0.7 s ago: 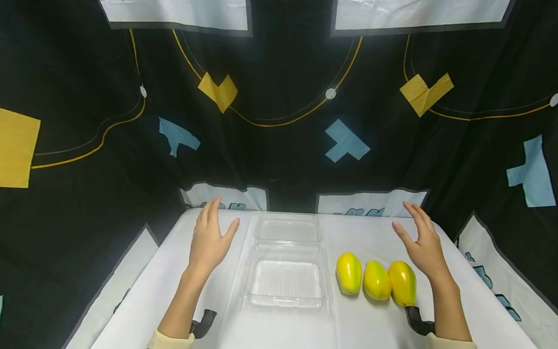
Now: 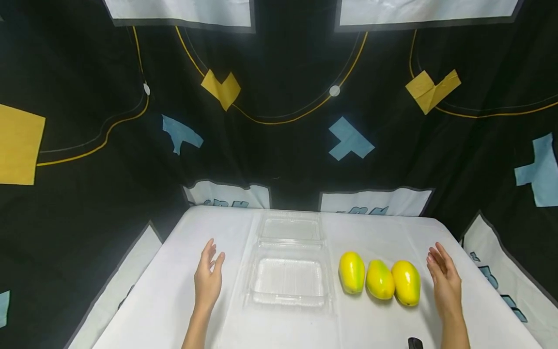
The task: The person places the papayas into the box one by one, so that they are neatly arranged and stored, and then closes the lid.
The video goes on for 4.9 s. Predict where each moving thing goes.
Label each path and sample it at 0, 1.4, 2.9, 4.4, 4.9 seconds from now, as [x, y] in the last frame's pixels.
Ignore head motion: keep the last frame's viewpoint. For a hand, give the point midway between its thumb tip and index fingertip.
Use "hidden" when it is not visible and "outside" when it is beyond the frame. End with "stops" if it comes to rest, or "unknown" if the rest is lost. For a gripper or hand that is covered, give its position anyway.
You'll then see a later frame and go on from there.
yellow papaya: [406, 283] [406, 283] [415, 287] [373, 246] [311, 246]
left hand: [212, 245] [246, 271] [247, 272] unknown
right hand: [425, 251] [399, 269] [406, 271] [370, 236] [307, 237]

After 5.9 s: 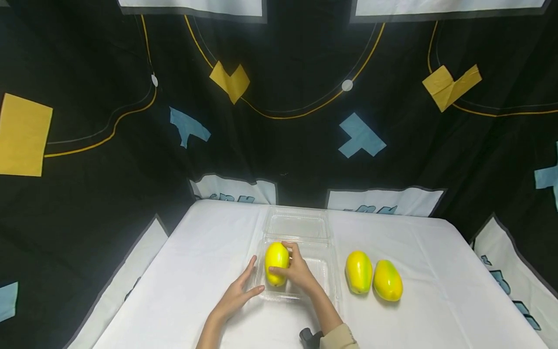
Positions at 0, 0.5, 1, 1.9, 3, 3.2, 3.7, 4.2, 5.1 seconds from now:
right hand: [270, 254] [266, 257] [266, 257] [273, 253] [360, 223] [381, 230] [397, 250] [388, 260] [380, 267]

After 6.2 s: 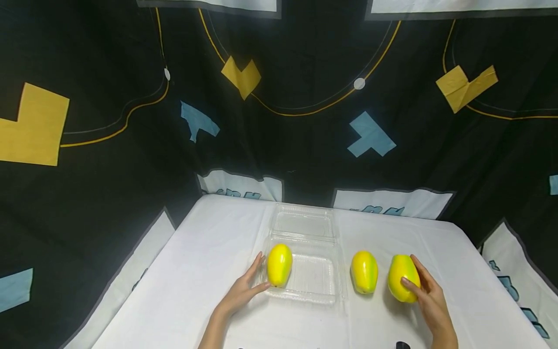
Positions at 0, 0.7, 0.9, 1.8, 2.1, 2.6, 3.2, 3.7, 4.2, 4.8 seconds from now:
yellow papaya: [404, 278] [363, 247] [346, 246] [305, 265] [304, 266] stops
right hand: [397, 262] [358, 237] [340, 237] [296, 252] [295, 254] [294, 256] [294, 256] [295, 259] stops

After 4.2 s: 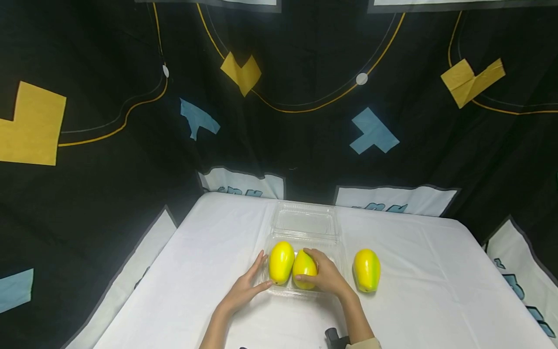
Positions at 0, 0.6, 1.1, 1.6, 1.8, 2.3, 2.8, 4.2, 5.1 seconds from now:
yellow papaya: [367, 270] [367, 270] [367, 270] [367, 270] [367, 270] [367, 271] [367, 271] [349, 249] [333, 259]
right hand: [293, 261] [295, 260] [323, 241] [364, 239] [367, 244] [362, 256] [361, 257] [344, 238] [326, 247]

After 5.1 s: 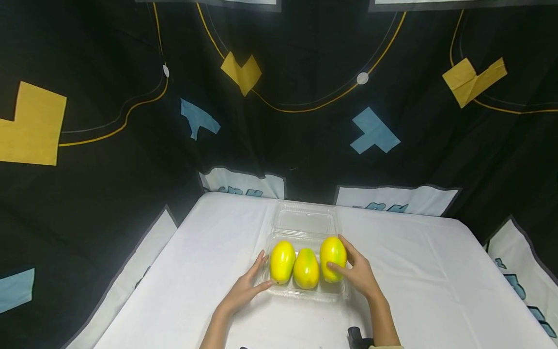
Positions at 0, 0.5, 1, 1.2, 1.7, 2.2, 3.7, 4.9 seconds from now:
right hand: [326, 247] [323, 250] [321, 250] [322, 250] [327, 247] [344, 222] [333, 215] [341, 193]

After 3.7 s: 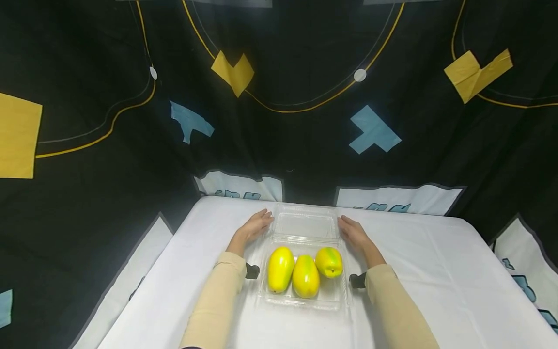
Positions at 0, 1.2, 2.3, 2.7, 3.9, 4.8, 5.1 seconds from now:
clear plastic clamshell box: [305, 257] [307, 248] [307, 254] [307, 259] [308, 274] stops
left hand: [264, 213] [262, 192] [264, 192] [261, 205] [256, 280] stops
right hand: [333, 217] [341, 195] [344, 199] [348, 217] [344, 289] stops

